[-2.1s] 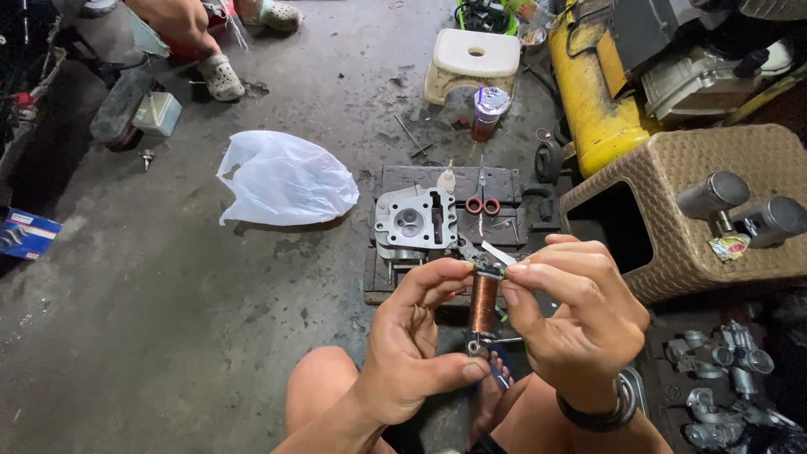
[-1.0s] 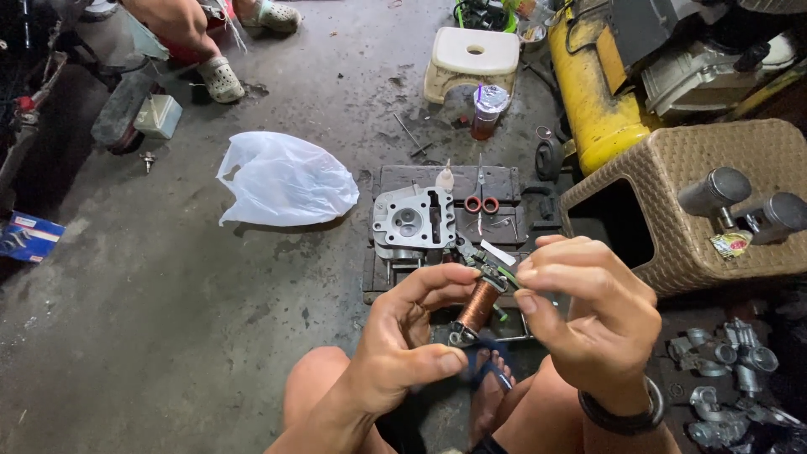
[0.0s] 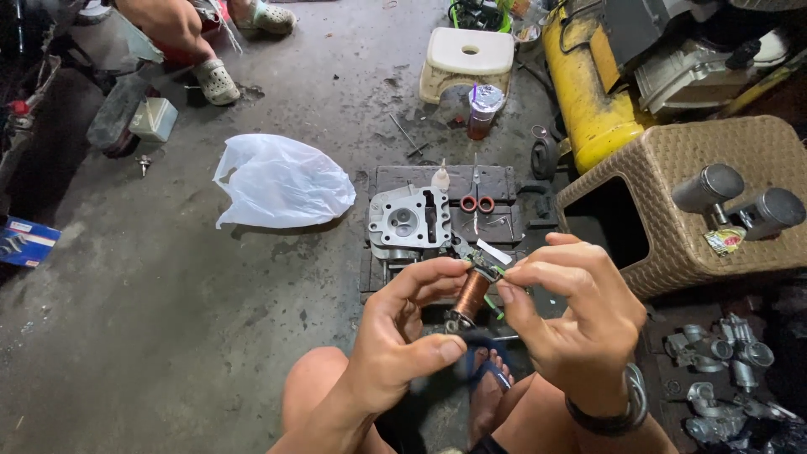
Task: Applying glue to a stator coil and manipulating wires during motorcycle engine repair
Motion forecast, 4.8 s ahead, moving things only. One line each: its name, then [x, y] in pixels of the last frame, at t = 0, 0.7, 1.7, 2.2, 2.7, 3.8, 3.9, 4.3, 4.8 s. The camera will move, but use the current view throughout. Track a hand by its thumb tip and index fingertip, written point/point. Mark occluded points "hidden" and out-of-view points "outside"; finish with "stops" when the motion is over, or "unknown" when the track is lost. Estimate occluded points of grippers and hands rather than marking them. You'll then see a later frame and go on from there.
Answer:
copper stator coil: [472, 295] [479, 309] [467, 292] [464, 291] [456, 280] [454, 284] [454, 285] [452, 288] [448, 303]
left hand: [455, 350]/[461, 269] [469, 370]/[465, 275] [459, 315]/[451, 267] [464, 319]/[456, 271] [455, 304]/[450, 270] [455, 304]/[453, 282] [456, 306]/[454, 283] [459, 307]/[455, 285] [463, 314]/[453, 283]
right hand: [503, 283]/[515, 277] [503, 294]/[513, 281] [489, 293]/[498, 275] [485, 290]/[494, 268] [473, 303]/[479, 289] [475, 297]/[479, 294] [476, 297]/[479, 294] [477, 297]/[481, 294] [489, 308]/[491, 287]

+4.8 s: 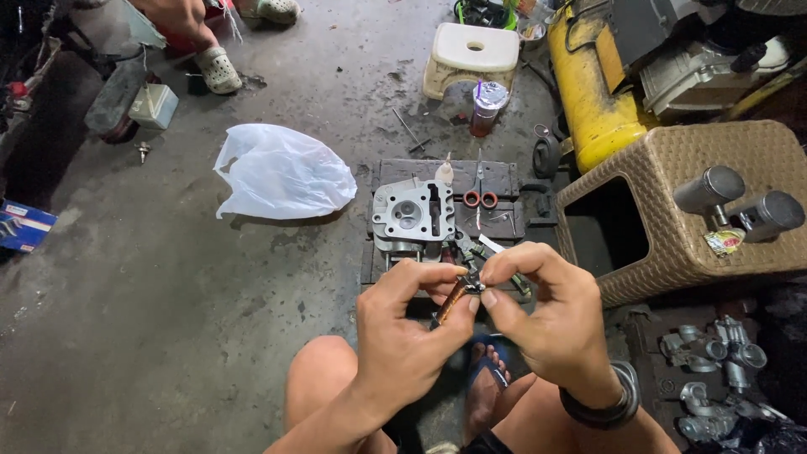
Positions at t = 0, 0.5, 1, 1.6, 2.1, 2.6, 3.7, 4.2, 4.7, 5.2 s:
copper stator coil: [454, 296] [464, 281] [462, 282] [454, 291] [456, 283] [457, 284] [482, 294] [496, 294] [490, 289] [480, 280]
left hand: [469, 308]/[461, 277] [463, 304]/[462, 286] [465, 301]/[462, 283] [467, 304]/[458, 274] [462, 298]/[458, 278] [463, 296]/[461, 276] [474, 316]/[471, 271] [485, 355]/[480, 268] [480, 340]/[474, 262] [467, 324]/[460, 259]
right hand: [495, 303]/[498, 282] [490, 293]/[500, 283] [484, 292]/[488, 292] [488, 291]/[499, 287] [484, 292]/[492, 285] [487, 288]/[492, 288] [504, 282]/[504, 266] [521, 270]/[515, 260] [516, 268]/[515, 260] [488, 293]/[507, 254]

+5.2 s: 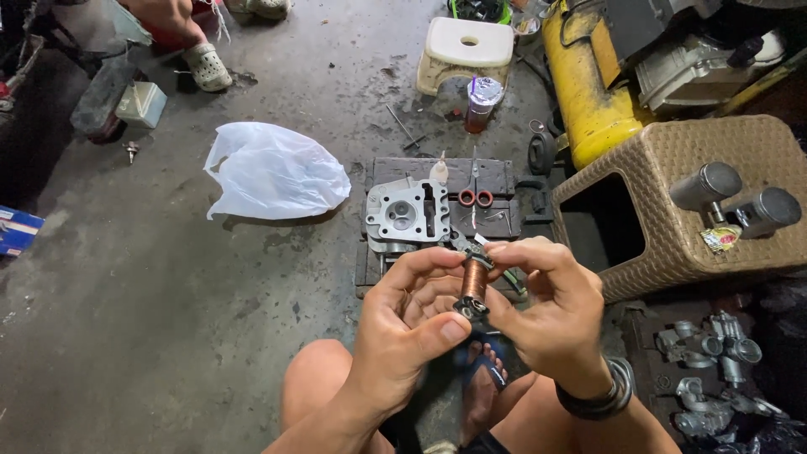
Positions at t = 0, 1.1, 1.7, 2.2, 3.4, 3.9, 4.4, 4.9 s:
copper stator coil: [474, 281] [474, 291] [474, 289] [476, 288] [398, 237] [414, 232] [421, 240] [420, 258]
white glue bottle: [439, 172] [439, 172] [439, 172] [439, 172] [444, 173] [518, 129] [561, 203] [547, 245]
left hand: [461, 328]/[454, 260] [480, 356]/[451, 266] [477, 345]/[451, 266] [480, 345]/[454, 266] [391, 267]/[375, 223] [409, 258]/[395, 230] [407, 264]/[390, 226] [406, 291]/[390, 235]
right hand: [482, 295]/[501, 255] [474, 279]/[496, 274] [476, 277]/[493, 271] [486, 277]/[496, 269] [445, 179]/[447, 165] [518, 142]/[523, 110] [562, 218]/[559, 182] [549, 258]/[538, 225]

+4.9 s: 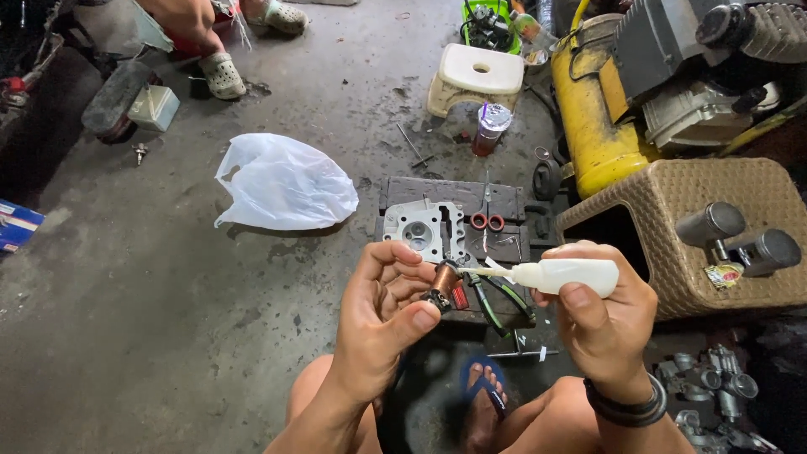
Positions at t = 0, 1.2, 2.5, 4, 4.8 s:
white glue bottle: [567, 276] [568, 286] [573, 289] [555, 257] [555, 244]
left hand: [431, 315]/[413, 257] [441, 329]/[416, 264] [446, 330]/[416, 263] [429, 297]/[413, 243] [428, 297]/[421, 246]
right hand: [570, 290]/[558, 257] [555, 296]/[553, 267] [558, 298]/[556, 268] [545, 275]/[548, 236] [529, 249]/[529, 222]

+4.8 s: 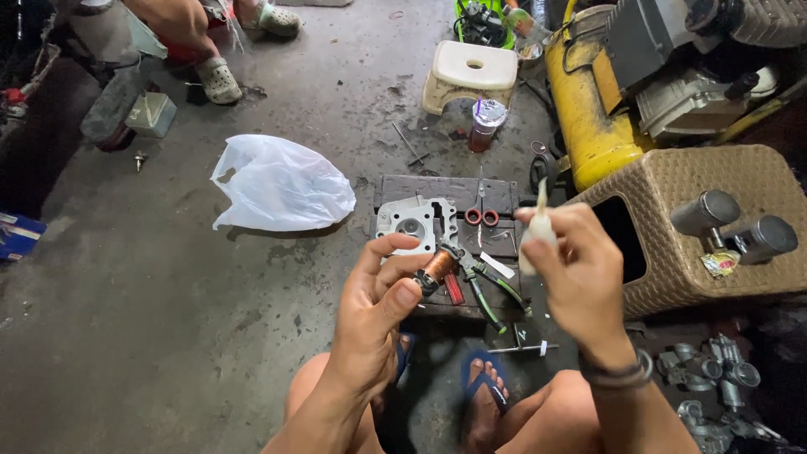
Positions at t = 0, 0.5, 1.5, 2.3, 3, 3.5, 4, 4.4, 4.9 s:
copper stator coil: [438, 267] [405, 260] [379, 252] [380, 248] [389, 252] [400, 251] [417, 317] [424, 339] [433, 368]
white glue bottle: [538, 236] [499, 228] [464, 195] [473, 197] stops
left hand: [417, 293]/[411, 242] [404, 296]/[374, 240] [369, 279]/[348, 239] [366, 272]/[352, 237] [376, 280]/[363, 237] [387, 278]/[375, 230] [409, 339]/[397, 303] [415, 358]/[410, 327] [427, 396]/[414, 341]
right hand: [520, 242]/[520, 216] [494, 232]/[508, 221] [467, 209]/[480, 177] [429, 312]/[428, 306] [435, 320]/[427, 309] [449, 311]/[444, 302] [437, 304]/[442, 302] [446, 358]/[443, 352] [430, 393]/[436, 389]

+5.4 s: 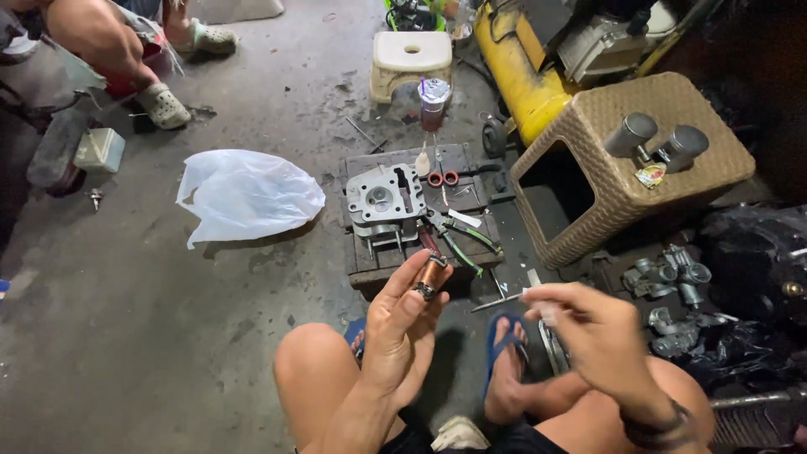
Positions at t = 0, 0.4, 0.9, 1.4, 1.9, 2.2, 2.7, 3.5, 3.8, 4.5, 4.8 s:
copper stator coil: [431, 275] [443, 294] [455, 299] [455, 296] [452, 298] [452, 299] [446, 298] [416, 281] [419, 280] [418, 285] [419, 286]
thin metal wire: [525, 296] [487, 271] [502, 300] [502, 301] [499, 303] [498, 304] [492, 301] [474, 263] [486, 261] stops
left hand: [421, 297]/[427, 255] [459, 341]/[408, 259] [479, 324]/[424, 264] [474, 321]/[438, 258] [468, 320]/[436, 267] [468, 320]/[438, 266] [463, 322]/[432, 270] [418, 315]/[407, 268] [418, 313]/[410, 267] [423, 318]/[412, 270] [426, 323]/[411, 270]
right hand: [547, 314]/[529, 297] [503, 282]/[493, 272] [481, 318]/[463, 308] [468, 323]/[463, 317] [463, 325]/[461, 316] [465, 326]/[462, 317] [460, 326]/[458, 318] [485, 271]/[466, 254] [497, 260]/[483, 264] [487, 257]/[477, 256] [489, 257]/[479, 257]

